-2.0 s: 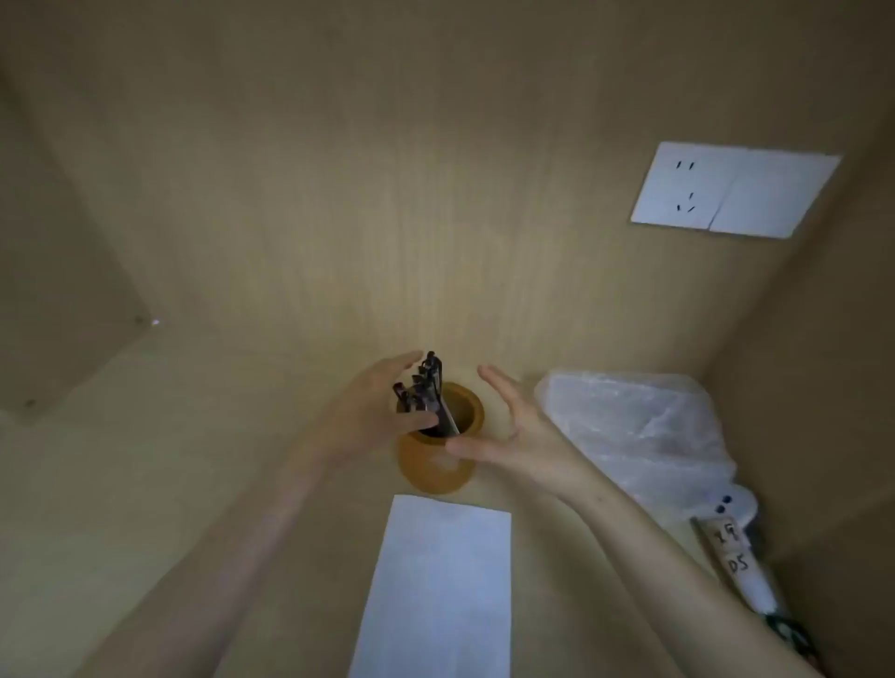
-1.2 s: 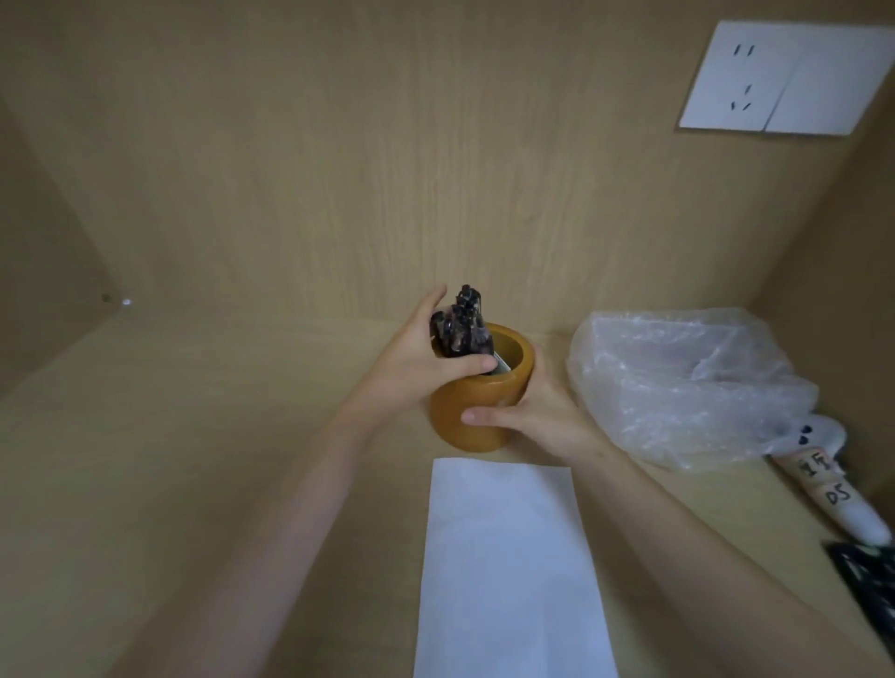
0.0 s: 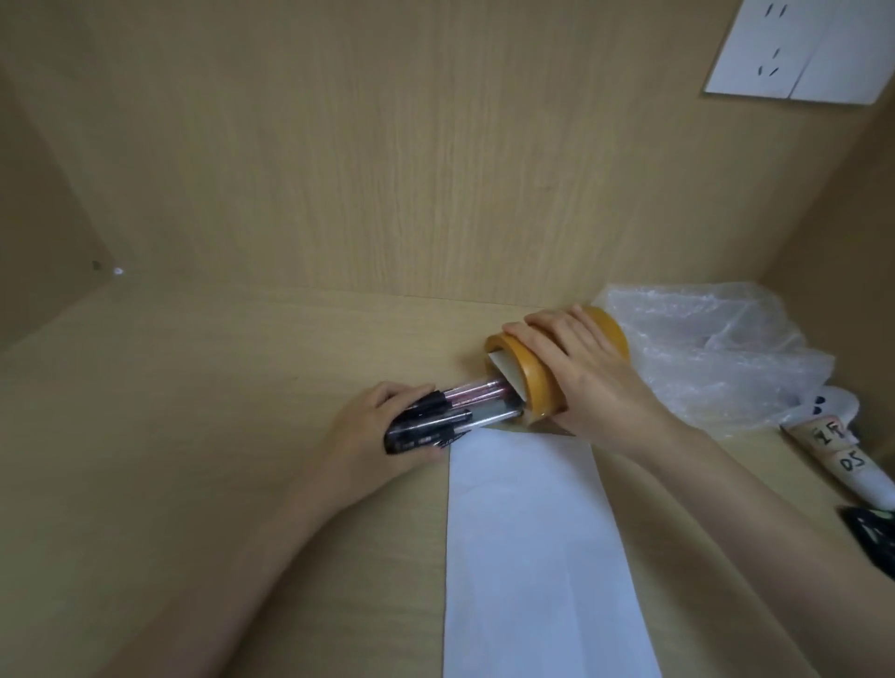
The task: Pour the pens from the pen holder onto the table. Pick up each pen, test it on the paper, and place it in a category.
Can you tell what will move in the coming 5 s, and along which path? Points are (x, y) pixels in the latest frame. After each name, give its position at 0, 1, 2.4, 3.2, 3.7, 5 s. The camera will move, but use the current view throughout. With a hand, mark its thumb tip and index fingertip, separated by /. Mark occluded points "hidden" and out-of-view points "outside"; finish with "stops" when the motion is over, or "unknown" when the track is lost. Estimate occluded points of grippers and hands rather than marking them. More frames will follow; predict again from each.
orange pen holder: (555, 363) (549, 268) (512, 326) stops
bunch of pens: (450, 417) (463, 418) (486, 439) (496, 430) (510, 422) (494, 406)
white sheet of paper: (538, 559) (538, 559) (538, 559) (549, 559) (556, 541) (582, 549)
left hand: (445, 452)/(436, 382) (451, 469)/(447, 391) (481, 428)/(494, 418) (511, 472)/(513, 385) (532, 458)/(536, 390) (517, 416)/(521, 373)
right hand: (544, 410)/(508, 326) (549, 327)/(558, 223) (499, 349)/(528, 288) (500, 591)/(508, 510) (515, 556)/(510, 481) (561, 453)/(547, 432)

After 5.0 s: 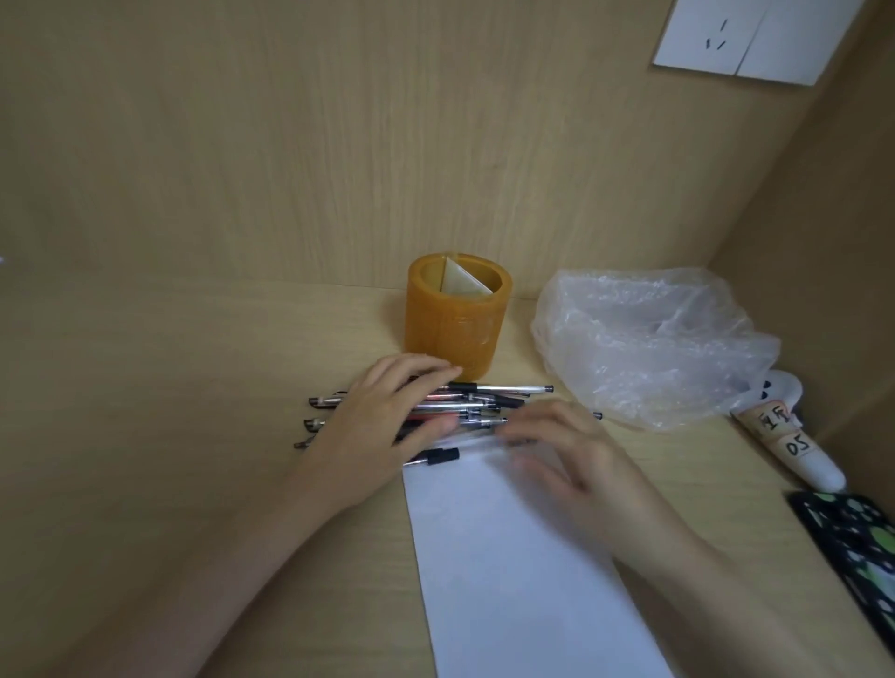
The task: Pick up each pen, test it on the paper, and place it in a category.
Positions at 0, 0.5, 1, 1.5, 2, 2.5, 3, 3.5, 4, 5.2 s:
bunch of pens: (427, 408) (405, 408) stops
white sheet of paper: (517, 559) (517, 559) (517, 559) (517, 559) (517, 559) (517, 559) (517, 559) (528, 575) (556, 590) (558, 593)
clear pen with black cap: (461, 452) (467, 470) (517, 391) (524, 407) (519, 416) (502, 431) (516, 423) (560, 424) (518, 413) (514, 430)
left hand: (459, 416)/(466, 367) (456, 488)/(442, 469) (486, 418)/(485, 436) (477, 427)/(484, 469) (486, 444)/(492, 478) (484, 462)/(515, 491) (495, 428)/(499, 471) (478, 539)/(483, 459) (510, 587)/(498, 525) (482, 545)/(470, 504)
right hand: (509, 455)/(494, 432) (482, 479)/(492, 464) (471, 367)/(489, 399) (483, 378)/(488, 422) (488, 379)/(488, 430) (481, 383)/(484, 435) (495, 377)/(497, 422) (522, 392)/(503, 421) (452, 398)/(457, 435) (460, 430)/(486, 463)

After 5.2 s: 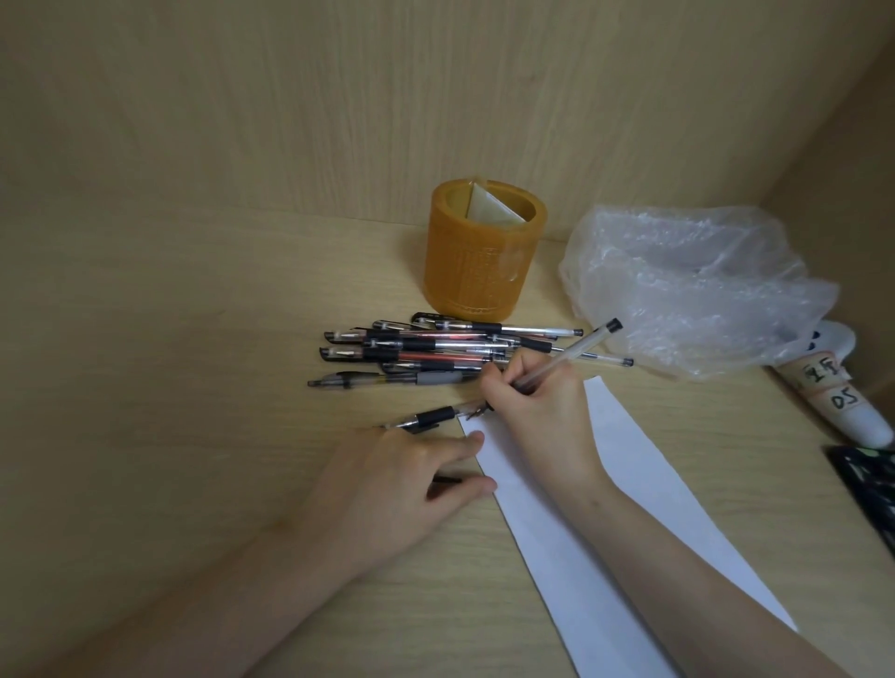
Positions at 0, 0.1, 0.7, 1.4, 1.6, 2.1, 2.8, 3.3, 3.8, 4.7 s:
clear pen with black cap: (545, 369) (544, 368) (547, 367) (546, 370) (545, 369) (548, 367) (602, 354) (556, 383) (540, 382) (544, 386)
left hand: (510, 484)/(495, 444) (512, 482)/(503, 433) (502, 473)/(497, 434) (500, 471)/(492, 440) (500, 471)/(493, 441) (496, 474)/(490, 452) (462, 418)/(471, 374) (486, 438)/(492, 349) (483, 416)/(475, 439) (502, 423)/(490, 468)
right hand: (485, 369)/(513, 403) (485, 369)/(514, 403) (490, 371)/(517, 402) (487, 373)/(517, 403) (486, 374)/(514, 407) (490, 377)/(521, 403) (536, 315)/(571, 361) (484, 360)/(533, 400) (505, 348)/(526, 387) (507, 349)/(536, 406)

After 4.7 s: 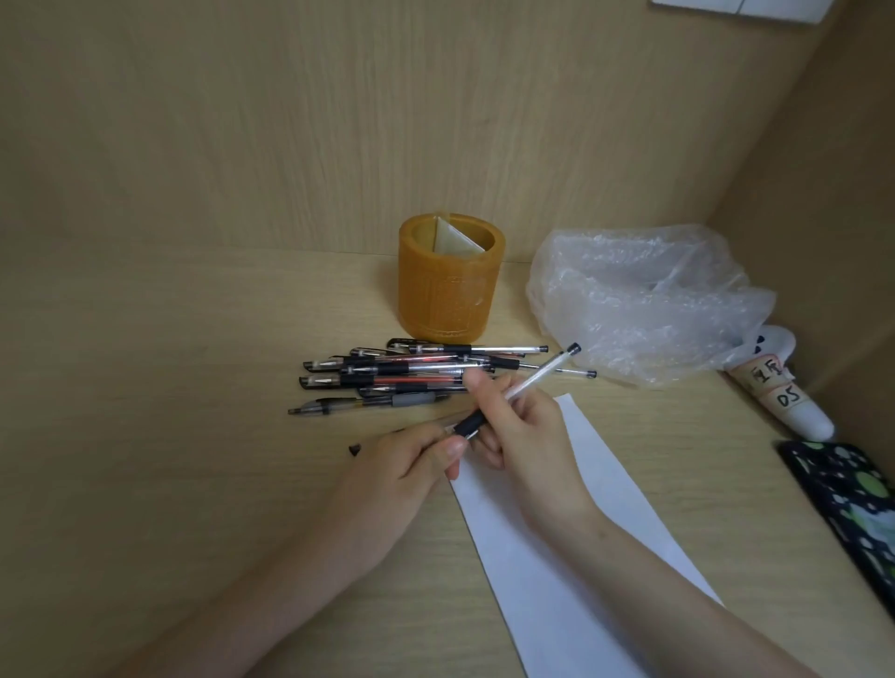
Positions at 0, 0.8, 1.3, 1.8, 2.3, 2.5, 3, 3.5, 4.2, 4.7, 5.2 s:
clear pen with black cap: (501, 401) (646, 441) (638, 428) (648, 456) stops
clear pen with black cap: (441, 422) (430, 426) (429, 410) (503, 402) (571, 361) (533, 373) (524, 380) (516, 382) stops
left hand: (464, 438)/(456, 480) (417, 440)/(406, 424) (408, 427)/(407, 414) (474, 421)/(491, 440) (466, 484)/(475, 451) (487, 498)/(484, 438) (488, 493)/(480, 434) stops
right hand: (469, 369)/(497, 420) (632, 428)/(632, 432) (637, 429)/(655, 410) (472, 383)/(476, 420) (520, 346)/(515, 356) (470, 360)/(495, 391) (466, 380)/(487, 416) (459, 383)/(483, 421) (459, 393)/(478, 421) (457, 389)/(478, 422) (463, 394)/(486, 419)

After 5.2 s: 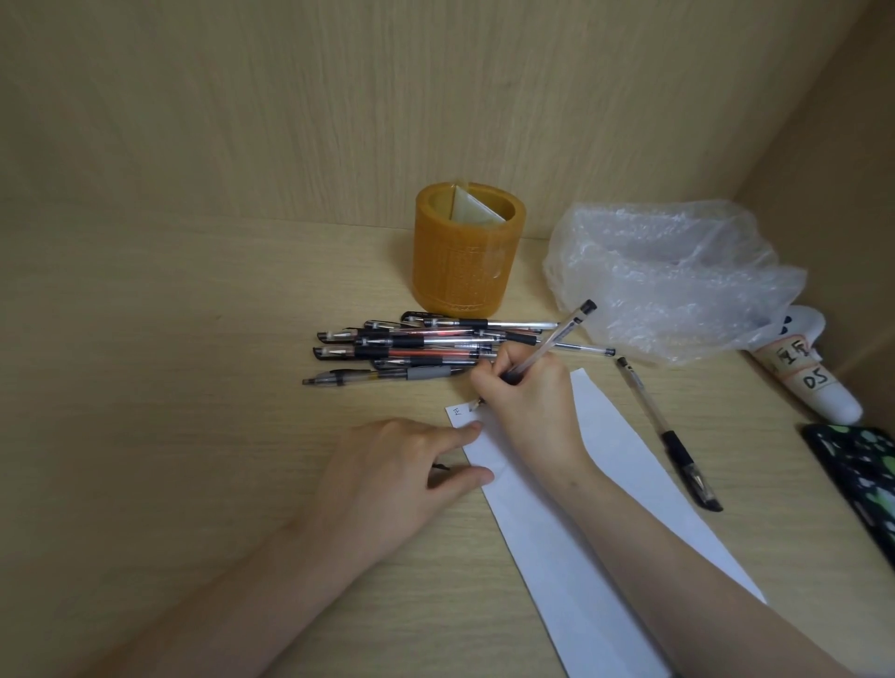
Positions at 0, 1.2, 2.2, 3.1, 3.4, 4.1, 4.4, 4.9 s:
clear pen with black cap: (536, 355) (564, 361) (546, 376) hidden hidden hidden hidden hidden
gray retractable pen: (386, 373) (386, 373) (386, 373) (386, 373) (386, 373) (386, 373) (399, 379) (438, 316)
left hand: (503, 467)/(494, 412) (461, 414)/(476, 339) (503, 397)/(476, 436) (447, 366)/(468, 347) (439, 367)/(457, 343) (422, 386)/(428, 368) (422, 388)/(426, 371) (351, 262)/(390, 259)
right hand: (480, 368)/(505, 393) (511, 339)/(564, 376) (521, 362)/(506, 386) (654, 225)/(650, 262) (654, 209)/(631, 227) (446, 383)/(456, 361) (437, 379)/(447, 370) (490, 369)/(501, 360)

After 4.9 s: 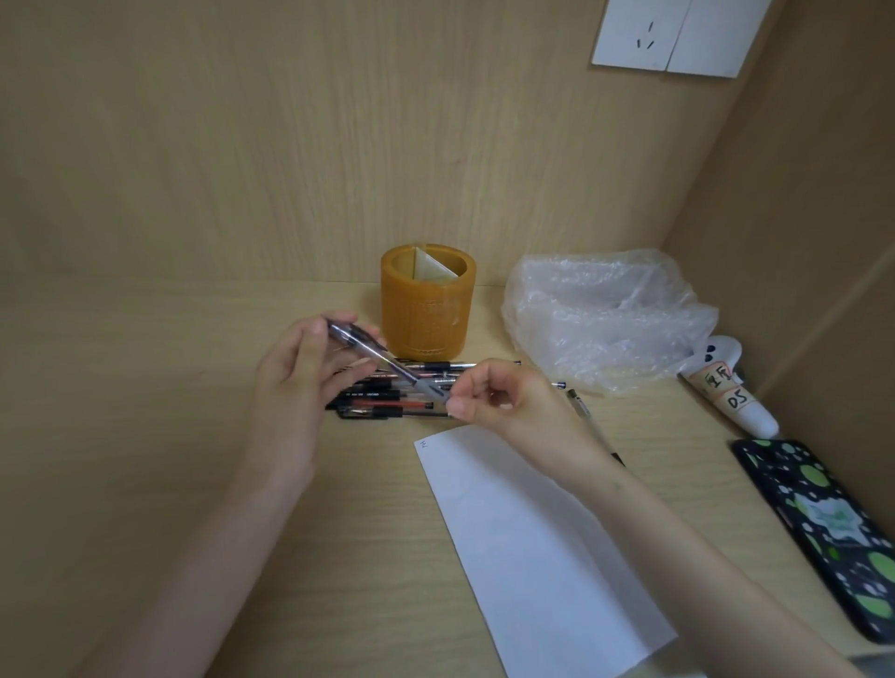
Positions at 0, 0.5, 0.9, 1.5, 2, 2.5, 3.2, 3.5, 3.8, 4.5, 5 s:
gray retractable pen: (392, 363) (463, 434) (501, 426) (492, 389) (490, 388) (483, 395) stops
left hand: (320, 320)/(354, 316) (415, 359)/(433, 336) (417, 465)/(433, 461) (441, 506)/(462, 495) stops
right hand: (445, 405)/(454, 398) (480, 314)/(473, 408) (517, 330)/(518, 387) (444, 364)/(454, 401) (426, 384)/(447, 420) (443, 403)/(460, 423) (444, 401)/(455, 420) (442, 406)/(464, 422) (445, 403)/(467, 421) (444, 405)/(464, 422) (441, 399)/(459, 422)

